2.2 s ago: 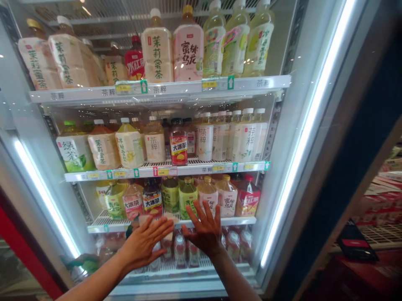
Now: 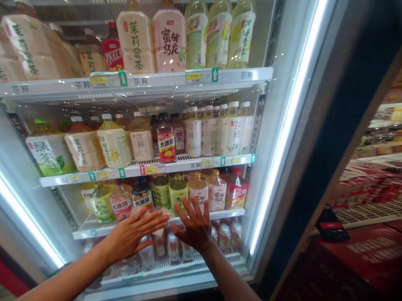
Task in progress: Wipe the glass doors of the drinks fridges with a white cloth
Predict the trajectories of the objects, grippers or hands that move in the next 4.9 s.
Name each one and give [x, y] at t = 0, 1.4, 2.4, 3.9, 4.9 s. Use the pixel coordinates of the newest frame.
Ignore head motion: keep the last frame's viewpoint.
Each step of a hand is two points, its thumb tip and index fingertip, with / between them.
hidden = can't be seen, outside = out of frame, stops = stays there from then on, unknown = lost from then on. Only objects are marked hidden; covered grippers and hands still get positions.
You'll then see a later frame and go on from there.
white cloth: [158, 224] [150, 203] [144, 158] [137, 194] [143, 148]
left hand: [158, 238]/[169, 217] [105, 248]/[105, 225] [113, 180]/[113, 158] [116, 191]/[108, 174] [115, 193]/[109, 176]
right hand: [174, 221]/[174, 206] [156, 210]/[151, 208] [150, 170]/[137, 158] [154, 212]/[134, 190] [146, 191]/[132, 164]

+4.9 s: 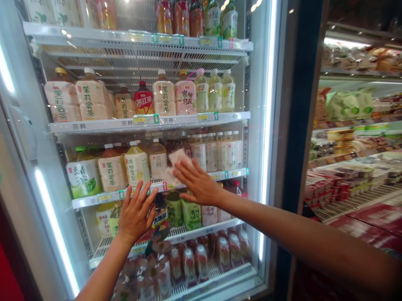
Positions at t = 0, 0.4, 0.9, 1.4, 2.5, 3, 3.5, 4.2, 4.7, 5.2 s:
white cloth: [178, 166] [171, 176] [168, 199] [185, 177] [177, 202] [173, 213] [177, 204] [179, 192] [171, 209] [202, 208]
left hand: [154, 205]/[158, 189] [154, 205]/[158, 189] [154, 205]/[157, 190] [154, 205]/[158, 189] [155, 224]/[158, 209] stops
right hand: [180, 201]/[172, 179] [180, 209]/[168, 185] [177, 219]/[163, 196] [181, 213]/[180, 187] [177, 232]/[173, 209] [180, 234]/[173, 213] [180, 225]/[170, 214] [172, 223]/[171, 199] [175, 228]/[175, 205] [196, 228]/[203, 209]

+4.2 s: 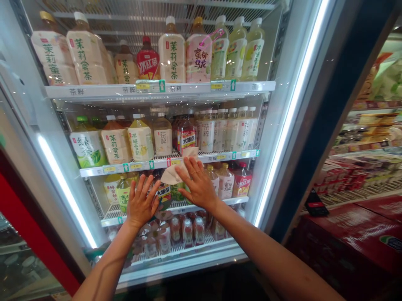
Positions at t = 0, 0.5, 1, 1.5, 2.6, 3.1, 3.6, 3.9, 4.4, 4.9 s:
white cloth: [181, 167] [172, 183] [204, 184] [208, 180] [187, 164] [182, 180] [178, 180] [178, 197] [186, 188] [186, 181]
right hand: [173, 196]/[172, 173] [175, 200]/[176, 179] [196, 201]/[205, 185] [192, 198]/[204, 181] [182, 191]/[185, 169] [181, 205]/[180, 185] [174, 204]/[176, 183] [176, 211]/[179, 193] [179, 206]/[186, 188] [178, 201]/[187, 183]

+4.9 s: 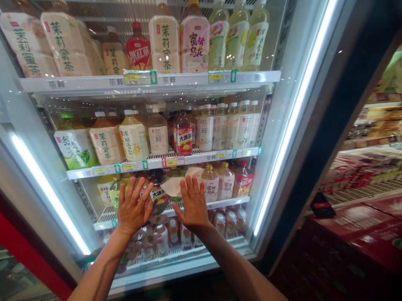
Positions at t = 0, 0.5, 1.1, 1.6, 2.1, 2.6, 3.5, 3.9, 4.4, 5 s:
white cloth: [182, 182] [177, 176] [176, 184] [176, 189] [174, 186] [169, 163] [167, 169] [174, 149] [169, 176] [167, 195]
right hand: [174, 204]/[183, 185] [167, 199]/[177, 179] [166, 205]/[175, 185] [167, 203]/[175, 183] [166, 199]/[172, 177] [160, 179]/[168, 153] [158, 191]/[167, 166] [162, 178]/[175, 151] [159, 200]/[169, 177] [162, 211]/[168, 189]

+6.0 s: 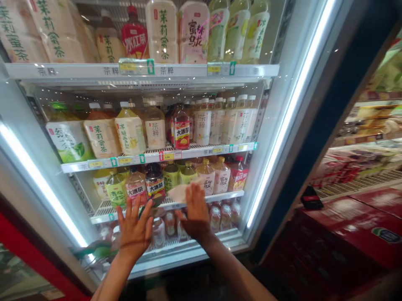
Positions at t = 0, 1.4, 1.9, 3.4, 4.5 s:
white cloth: [187, 191] [182, 120] [174, 121] [162, 175] [174, 199]
left hand: [150, 217]/[150, 202] [149, 163]/[155, 138] [142, 170]/[145, 148] [150, 217]/[143, 200] [152, 216]/[142, 200]
right hand: [178, 210]/[189, 190] [168, 156]/[182, 121] [161, 156]/[174, 119] [153, 201]/[165, 175] [168, 215]/[176, 195]

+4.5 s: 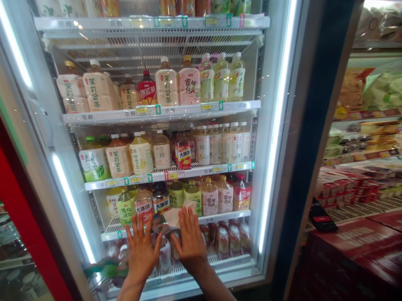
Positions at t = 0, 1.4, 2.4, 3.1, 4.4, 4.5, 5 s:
white cloth: [178, 215] [173, 186] [126, 128] [123, 121] [182, 153] [172, 127] [178, 134]
left hand: [159, 232]/[150, 215] [151, 185]/[151, 165] [111, 169]/[108, 147] [134, 149]/[123, 122] [179, 167]/[192, 146] [177, 156]/[184, 132] [182, 165]/[186, 134]
right hand: [173, 231]/[180, 211] [175, 199]/[175, 176] [131, 156]/[125, 129] [135, 144]/[122, 132] [207, 154]/[205, 132] [206, 157]/[206, 135] [206, 159]/[204, 137]

